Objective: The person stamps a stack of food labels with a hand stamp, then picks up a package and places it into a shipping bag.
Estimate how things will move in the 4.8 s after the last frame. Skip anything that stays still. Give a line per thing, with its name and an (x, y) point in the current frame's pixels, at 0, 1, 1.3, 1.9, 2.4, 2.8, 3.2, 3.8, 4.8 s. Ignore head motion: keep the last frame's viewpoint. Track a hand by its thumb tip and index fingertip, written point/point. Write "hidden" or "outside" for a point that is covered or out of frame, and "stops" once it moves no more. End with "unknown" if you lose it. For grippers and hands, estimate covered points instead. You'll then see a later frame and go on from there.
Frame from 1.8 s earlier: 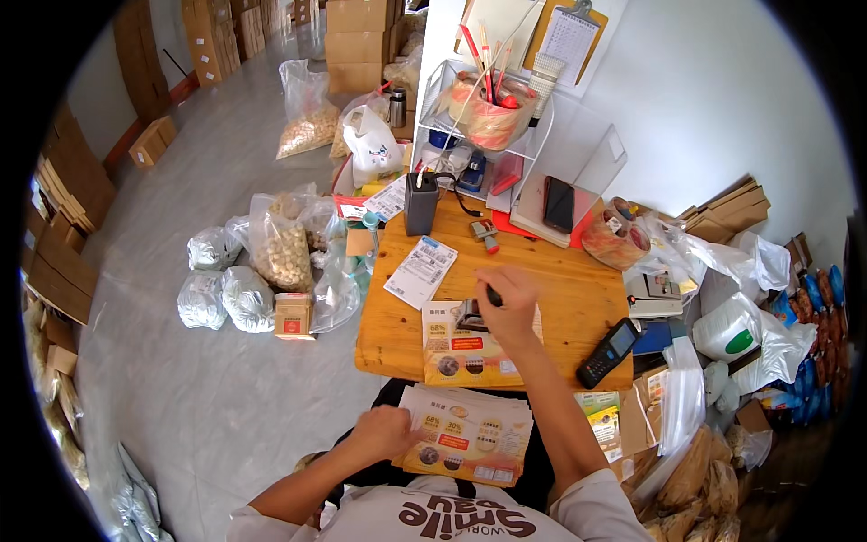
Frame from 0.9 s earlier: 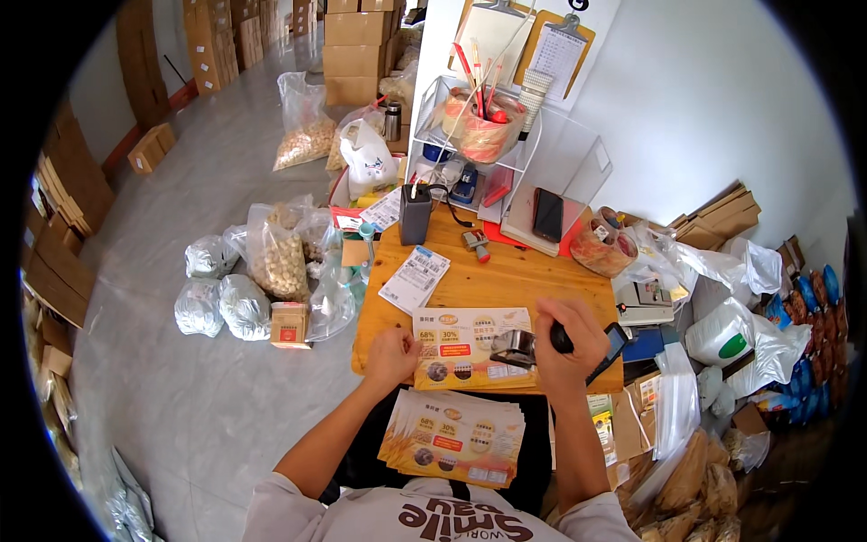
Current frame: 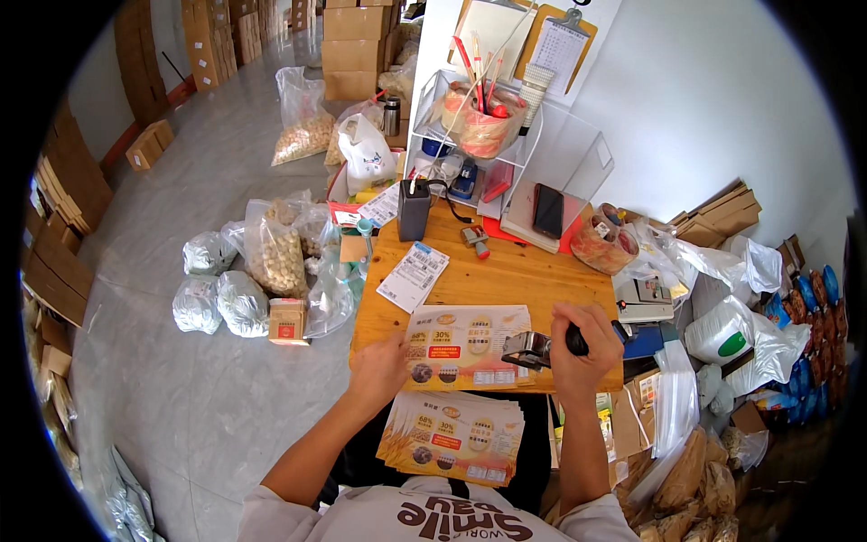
metal hand stamp with black handle: (545, 347) (483, 317) (543, 386) (550, 405) (547, 404) (530, 368) (473, 314) (521, 316) (465, 318)
yellow food label: (467, 347) (453, 435) (453, 435) (453, 435) (453, 435) hidden hidden hidden hidden
yellow food label: hidden (470, 345) (470, 345) (470, 345) (473, 346) (461, 403) (452, 433) (452, 433) hidden
yellow food label: hidden hidden hidden hidden hidden (474, 341) (474, 341) (468, 344) (452, 435)
left hand: (402, 351)/(398, 349) (469, 519)/(485, 527) outside (424, 351)/(406, 356) (420, 354)/(410, 353) (419, 404)/(416, 411) (402, 368)/(383, 378) (422, 347)/(404, 351) (425, 339)/(409, 354)
right hand: (560, 316)/(562, 305) (500, 287)/(496, 280) (561, 353)/(562, 346) (566, 381)/(569, 373) (563, 379)/(564, 371) (541, 342)/(541, 334) (478, 289)/(475, 281) (538, 282)/(538, 272) (465, 295)/(461, 286)

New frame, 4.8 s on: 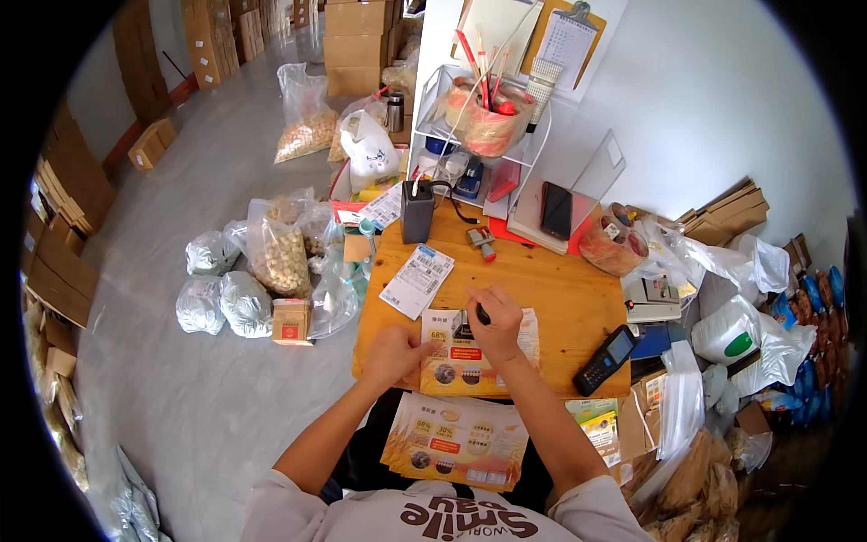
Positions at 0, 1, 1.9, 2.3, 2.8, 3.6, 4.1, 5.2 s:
metal hand stamp with black handle: (473, 322) (498, 319) (533, 332) (549, 344) (487, 324) (536, 335) (526, 334) (530, 337)
yellow food label: (478, 352) (460, 440) (458, 438) (458, 438) hidden hidden hidden hidden
yellow food label: hidden (476, 354) (476, 354) (479, 357) (461, 436) (461, 436) hidden hidden
yellow food label: hidden hidden hidden hidden (478, 355) (469, 359) (468, 383) (461, 440)
yellow food label: hidden hidden hidden hidden hidden hidden (475, 334) (475, 356)
left hand: (432, 343)/(415, 357) (415, 422)/(400, 426) (428, 350)/(414, 357) (415, 356)/(412, 351) (404, 400)/(396, 394) (415, 359)/(405, 367) (424, 383)/(427, 381) (422, 353)/(414, 363)
right hand: (473, 299)/(470, 290) (506, 289)/(504, 281) (552, 293)/(550, 279) (565, 309)/(566, 299) (490, 296)/(488, 288) (548, 299)/(546, 286) (540, 303)/(541, 293) (545, 298)/(545, 288)

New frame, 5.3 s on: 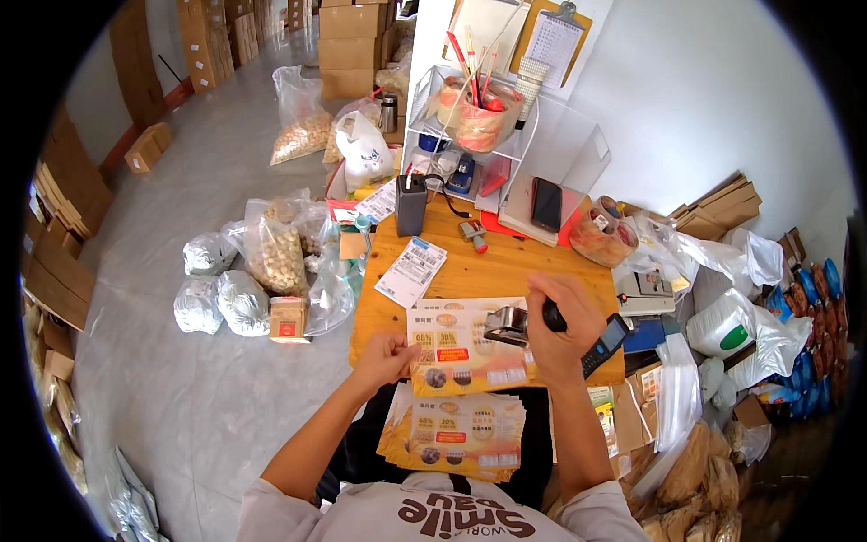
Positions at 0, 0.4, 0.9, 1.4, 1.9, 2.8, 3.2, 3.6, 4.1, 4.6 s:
metal hand stamp with black handle: (523, 322) (483, 305) (467, 303) (543, 341) (468, 307) (553, 354) (563, 369) (561, 368) (556, 367) (483, 323)
yellow food label: (467, 348) (457, 430) (456, 430) (456, 430) hidden hidden hidden hidden hidden hidden
yellow food label: hidden (474, 339) (474, 339) (465, 345) (458, 429) (458, 429) (458, 429) (458, 429) (458, 429) hidden
yellow food label: hidden hidden hidden hidden (475, 339) (470, 341) (465, 344) (442, 353) (433, 372) (454, 429)
left hand: (417, 351)/(410, 362) (408, 411)/(391, 411) (427, 341)/(405, 343) (415, 353)/(403, 358) (403, 402)/(388, 398) (418, 341)/(403, 344) (409, 342)/(401, 344) (378, 346)/(380, 353) (370, 371)/(375, 376) (395, 387)/(387, 390)
right hand: (537, 285)/(536, 276) (487, 278)/(484, 270) (468, 281)/(465, 272) (553, 308)/(553, 297) (469, 283)/(467, 277) (575, 320)/(571, 312) (579, 339)/(583, 329) (582, 340)/(586, 333) (574, 339)/(577, 329) (486, 296)/(485, 288)

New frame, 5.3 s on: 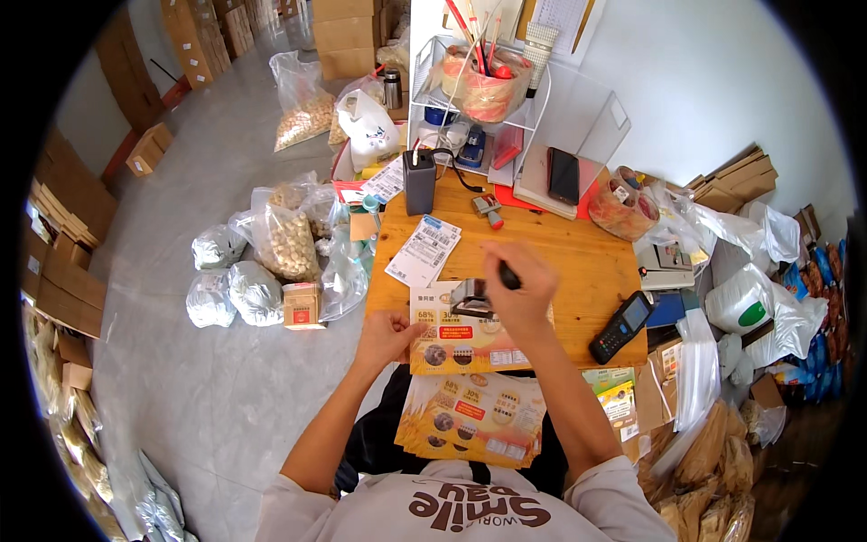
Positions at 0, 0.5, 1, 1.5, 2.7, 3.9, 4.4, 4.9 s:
metal hand stamp with black handle: (485, 291) (520, 303) (483, 293) (539, 314) (476, 298) (476, 296) (511, 294) (559, 331)
yellow food label: (474, 328) (481, 388) (475, 417) (475, 417) hidden hidden hidden hidden
yellow food label: hidden (489, 324) (489, 324) (489, 324) (478, 418) hidden hidden hidden
left hand: (424, 326)/(412, 338) (430, 379)/(431, 386) (436, 378)/(414, 380) (434, 322)/(421, 328) (433, 322)/(419, 329) (418, 346)/(405, 355) (427, 329)/(415, 338) (428, 332)/(424, 335)
right hand: (491, 260)/(487, 252) (525, 270)/(523, 261) (485, 268)/(479, 261) (555, 275)/(553, 266) (476, 273)/(471, 268) (474, 274)/(470, 266) (524, 261)/(522, 247) (575, 297)/(574, 286)

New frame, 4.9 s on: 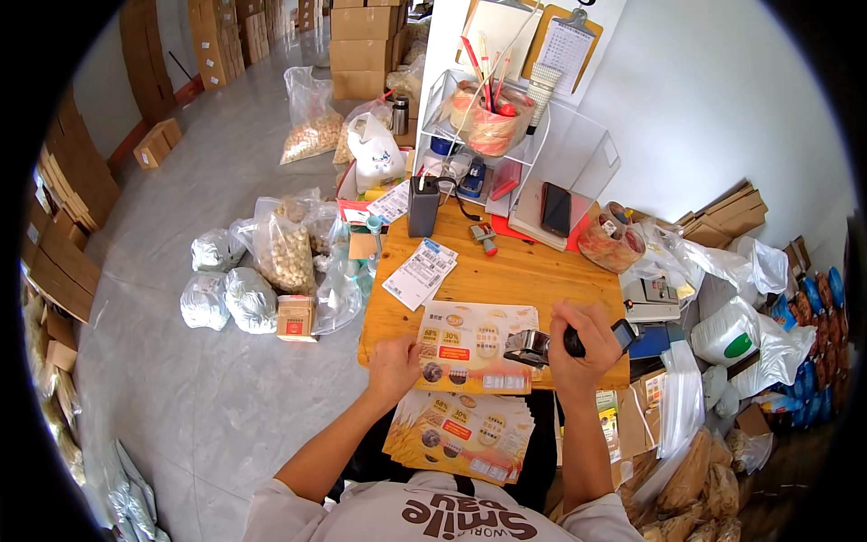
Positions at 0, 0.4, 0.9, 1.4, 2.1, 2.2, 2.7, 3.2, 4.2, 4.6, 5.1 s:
metal hand stamp with black handle: (545, 346) (542, 337) (520, 331) (465, 314) (541, 335) (548, 341) (530, 339) (477, 309) (544, 363) (529, 343) (476, 310)
yellow food label: (474, 350) (468, 346) (472, 421) (459, 430) (459, 430) (459, 430) hidden hidden hidden hidden hidden
yellow food label: hidden hidden (468, 341) (468, 341) (469, 344) (469, 345) (474, 405) (463, 428) (463, 428) hidden hidden
yellow food label: hidden hidden hidden hidden hidden hidden (482, 338) (482, 338) (474, 342) (466, 388) (463, 429)
left hand: (420, 347)/(416, 350) (409, 349)/(403, 350) (414, 411)/(410, 415) (405, 349)/(398, 356) (420, 345)/(410, 356) (419, 348)/(410, 358) (425, 405)/(425, 405) (425, 373)/(408, 376) (414, 339)/(407, 338) (408, 386)/(407, 390) (417, 382)/(402, 383)
right hand: (560, 315)/(560, 305) (556, 309)/(558, 298) (529, 302)/(531, 293) (465, 291)/(462, 284) (558, 299)/(558, 289) (566, 307)/(566, 297) (537, 307)/(537, 298) (477, 285)/(476, 278) (559, 334)/(559, 323) (539, 314)/(539, 306) (477, 287)/(475, 280)

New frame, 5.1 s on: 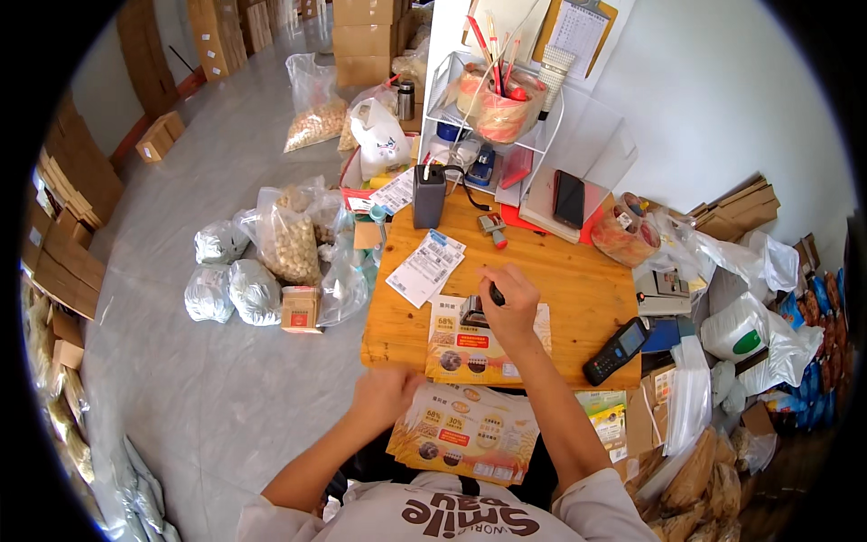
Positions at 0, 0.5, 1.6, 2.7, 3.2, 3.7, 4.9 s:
metal hand stamp with black handle: (484, 306) (519, 325) (559, 370) (524, 329) (548, 358) (488, 312) (550, 351)
yellow food label: (486, 340) (486, 340) (463, 360) (467, 430) (467, 430) hidden hidden
yellow food label: hidden hidden (509, 325) (509, 325) (479, 351) (472, 434) (467, 435)
yellow food label: hidden hidden hidden hidden hidden (486, 345) (466, 364)
left hand: (421, 380)/(406, 381) (434, 333)/(421, 336) (405, 352)/(405, 353) (436, 342)/(421, 346) (417, 349)/(411, 349) (425, 428)/(415, 425) (407, 357)/(405, 360)
right hand: (485, 281)/(482, 275) (538, 294)/(537, 283) (574, 343)/(576, 334) (543, 297)/(543, 291) (563, 329)/(565, 321) (493, 284)/(491, 279) (565, 322)/(566, 313)

